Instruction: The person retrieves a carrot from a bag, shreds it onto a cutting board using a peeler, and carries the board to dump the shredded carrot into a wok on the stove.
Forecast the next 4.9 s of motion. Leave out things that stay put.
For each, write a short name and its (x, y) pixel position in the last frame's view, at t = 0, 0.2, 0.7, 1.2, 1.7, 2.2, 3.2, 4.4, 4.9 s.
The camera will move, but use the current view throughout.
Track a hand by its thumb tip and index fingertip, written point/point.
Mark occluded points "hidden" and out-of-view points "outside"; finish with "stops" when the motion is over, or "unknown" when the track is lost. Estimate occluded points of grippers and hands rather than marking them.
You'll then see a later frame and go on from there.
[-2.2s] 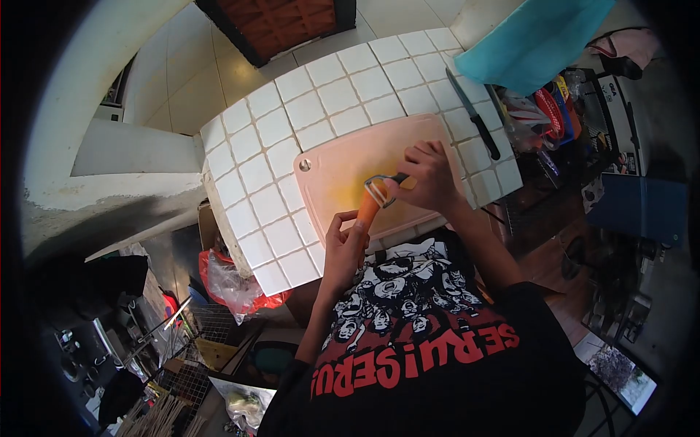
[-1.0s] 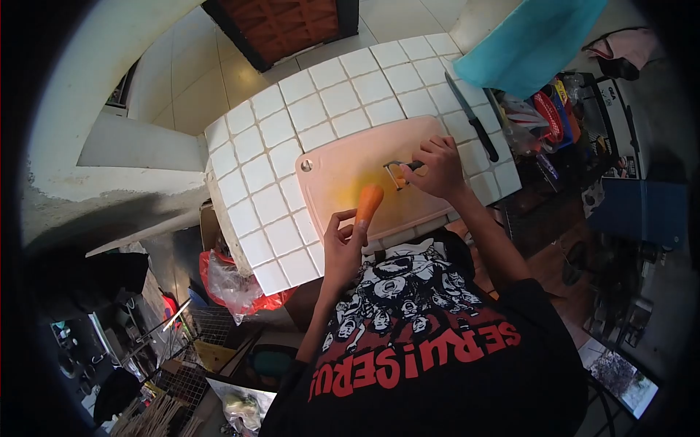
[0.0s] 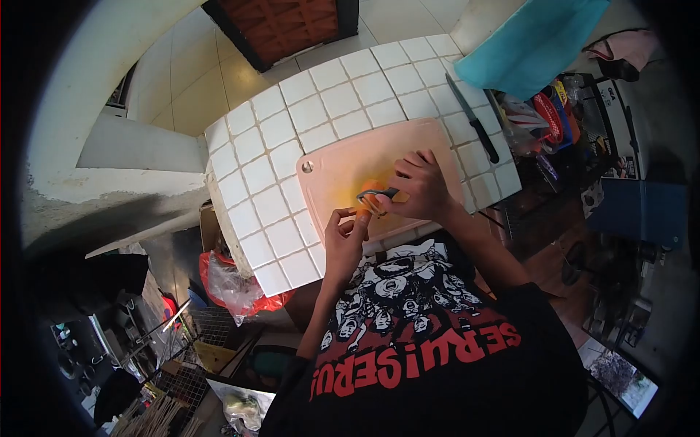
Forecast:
orange carrot: (364, 210) (365, 206) (366, 209) (368, 211) (358, 204) (359, 184) (359, 195) (363, 217) (368, 217)
Y-shaped vegetable peeler: (377, 198) (396, 174) (391, 178) (391, 181) (393, 181) (396, 188) (404, 181) (379, 195) (398, 176)
left hand: (366, 216)/(360, 213) (365, 221)/(357, 215) (366, 225)/(358, 218) (368, 227)/(360, 218) (358, 217)/(354, 214) (373, 199)/(375, 196) (367, 211)/(361, 208) (367, 231)/(361, 220) (369, 237)/(361, 225)
right hand: (384, 194)/(401, 189) (401, 176)/(415, 173) (396, 179)/(410, 174) (395, 182)/(407, 175) (399, 174)/(410, 175) (399, 182)/(406, 186) (408, 179)/(421, 177) (385, 191)/(399, 185) (398, 177)/(411, 172)

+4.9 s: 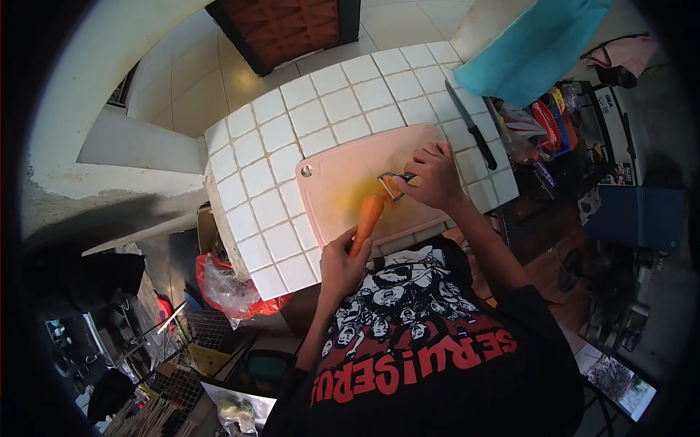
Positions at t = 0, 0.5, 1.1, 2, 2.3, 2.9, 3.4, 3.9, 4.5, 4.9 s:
orange carrot: (366, 222) (368, 221) (364, 221) (375, 227) (390, 233) (394, 226) (392, 238) (389, 226) (395, 228) (390, 235)
Y-shaped vegetable peeler: (397, 181) (390, 186) (383, 197) (382, 213) (394, 207) (393, 185) (393, 212) (400, 181) (398, 174) (396, 213)
left hand: (368, 242)/(359, 230) (369, 242)/(361, 226) (368, 237)/(360, 225) (380, 238)/(376, 231) (395, 240)/(388, 233) (399, 243)/(397, 237) (392, 242)/(397, 237) (396, 241)/(391, 236) (405, 245)/(390, 235) (399, 239)/(385, 232)
right hand: (397, 183)/(410, 178) (392, 189)/(407, 183) (387, 196)/(401, 189) (390, 210)/(402, 198) (399, 206)/(409, 193) (398, 181)/(409, 172) (396, 206)/(404, 192) (402, 180)/(411, 168) (402, 175)/(411, 163) (398, 208)/(410, 192)

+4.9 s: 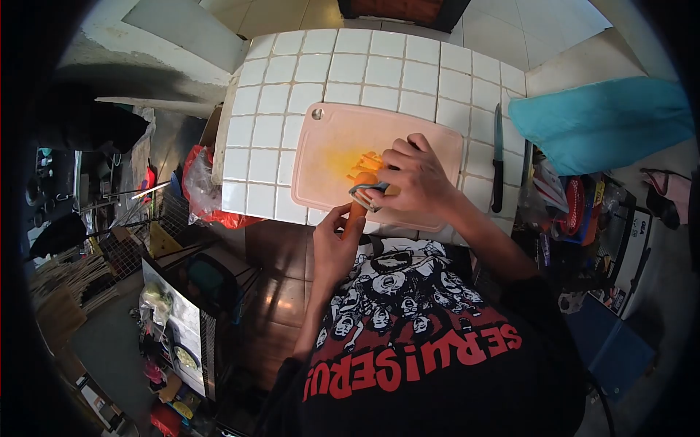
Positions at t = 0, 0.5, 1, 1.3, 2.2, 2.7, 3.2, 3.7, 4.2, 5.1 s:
orange carrot: (357, 212) (355, 213) (358, 203) (353, 212) (359, 207) (346, 202) (343, 195) (341, 192) (340, 189) (354, 195)
Y-shaped vegetable peeler: (370, 193) (366, 192) (393, 155) (365, 192) (379, 175) (395, 154) (395, 161) (380, 169) (375, 172) (379, 175)
left hand: (361, 220)/(354, 207) (362, 217)/(353, 204) (360, 221)/(351, 206) (360, 219)/(349, 204) (363, 220)/(352, 204) (349, 219)/(337, 203) (344, 214)/(333, 198) (343, 209)/(332, 205) (340, 206)/(337, 204) (347, 214)/(357, 211)
right hand: (374, 190)/(394, 182) (370, 189)/(387, 180) (394, 157)/(412, 153) (370, 187)/(387, 179) (386, 174)/(401, 167) (399, 153)/(416, 152) (397, 161)/(413, 158) (387, 168)/(405, 165) (381, 171)/(399, 168) (381, 177)/(381, 169)

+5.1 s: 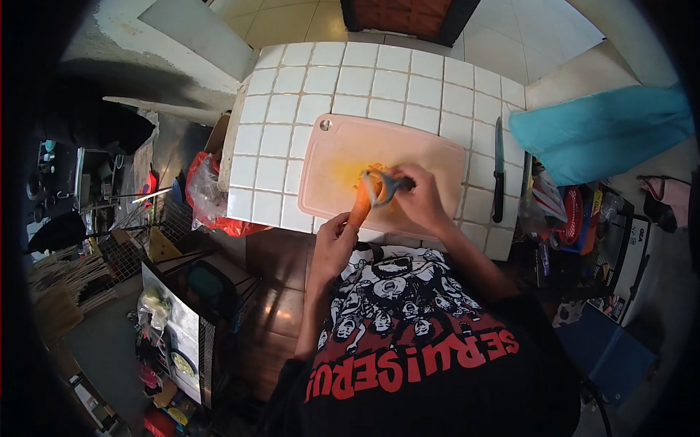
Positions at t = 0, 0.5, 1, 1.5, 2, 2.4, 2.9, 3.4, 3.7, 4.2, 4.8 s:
orange carrot: (361, 204) (362, 201) (356, 197) (361, 200) (351, 197) (351, 198) (348, 207) (353, 210) (355, 207) (356, 206) (346, 207)
Y-shaped vegetable peeler: (386, 186) (398, 168) (379, 223) (376, 237) (396, 188) (401, 180) (364, 198) (368, 196) (389, 173) (379, 183) (384, 179)
left hand: (355, 223)/(364, 220) (352, 226)/(360, 217) (349, 220)/(359, 214) (353, 224)/(363, 219) (345, 215)/(351, 213) (348, 217)/(344, 211) (348, 216)/(345, 213) (351, 221)/(348, 218) (351, 226)/(345, 221) (353, 224)/(346, 218) (343, 222)/(339, 219)
right hand: (388, 187)/(388, 180) (388, 178)/(393, 180) (375, 211)/(370, 201) (372, 219)/(368, 213) (407, 190)/(400, 167) (410, 195)/(408, 177) (371, 202)/(379, 189) (377, 198)/(384, 187) (392, 180)/(399, 171) (384, 189)/(395, 182) (391, 183)/(400, 175)

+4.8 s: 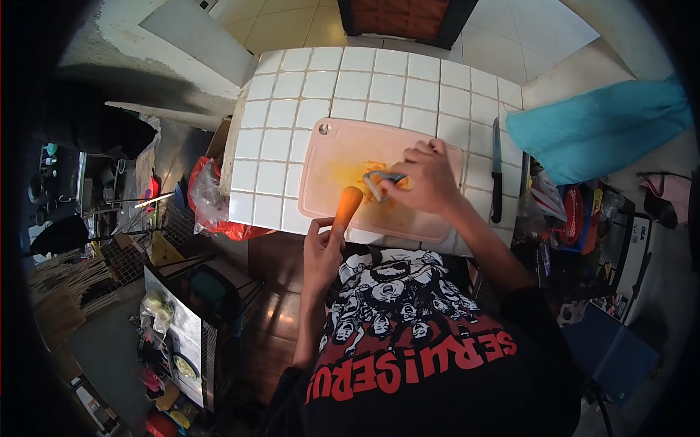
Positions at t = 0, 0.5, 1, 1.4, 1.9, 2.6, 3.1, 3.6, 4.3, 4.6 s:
orange carrot: (345, 210) (349, 208) (349, 204) (351, 209) (353, 215) (362, 213) (356, 211) (357, 208) (369, 199) (371, 218)
Y-shaped vegetable peeler: (382, 181) (392, 172) (397, 171) (366, 200) (368, 199) (384, 186) (385, 182) (406, 163) (408, 156) (397, 177)
left hand: (342, 224)/(339, 222) (345, 222)/(342, 219) (345, 220)/(341, 217) (356, 221)/(342, 211) (359, 227)/(342, 218) (354, 236)/(351, 222) (353, 232)/(343, 219) (354, 227)/(342, 217) (355, 216)/(365, 228) (349, 210)/(363, 218)
right hand: (388, 185)/(398, 177) (394, 181)/(402, 172) (398, 176)/(406, 169) (375, 203)/(383, 192) (375, 202)/(385, 190) (391, 189)/(398, 181) (393, 184)/(402, 176) (410, 166)/(420, 164) (404, 172)/(401, 171) (392, 197)/(387, 188)

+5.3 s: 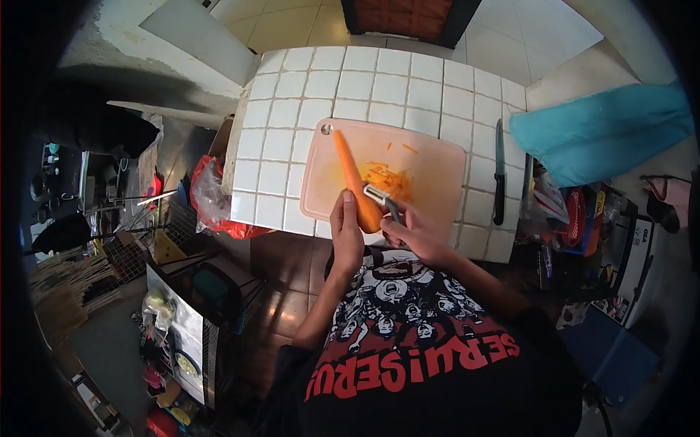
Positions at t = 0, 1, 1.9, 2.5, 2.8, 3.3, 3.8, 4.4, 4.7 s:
orange carrot: (355, 186) (369, 207) (360, 225) (361, 213) (356, 221) (362, 213) (356, 218) stops
Y-shaped vegetable peeler: (384, 202) (381, 185) (369, 205) (399, 163) (369, 204) (399, 165) (371, 198) (375, 186) (366, 203)
left hand: (347, 193)/(365, 186) (352, 209)/(366, 208) (347, 218)/(357, 222) (350, 226)/(352, 226) (356, 220)/(354, 222) (356, 224)/(351, 222) (361, 225)/(346, 221) stops
right hand: (382, 218)/(380, 214) (392, 189)/(399, 180) (376, 207)/(383, 198) (403, 166)/(411, 160) (375, 205)/(384, 195) (402, 167)/(412, 162) (376, 199)/(384, 189) (385, 184)/(393, 176) (372, 205)/(380, 195)

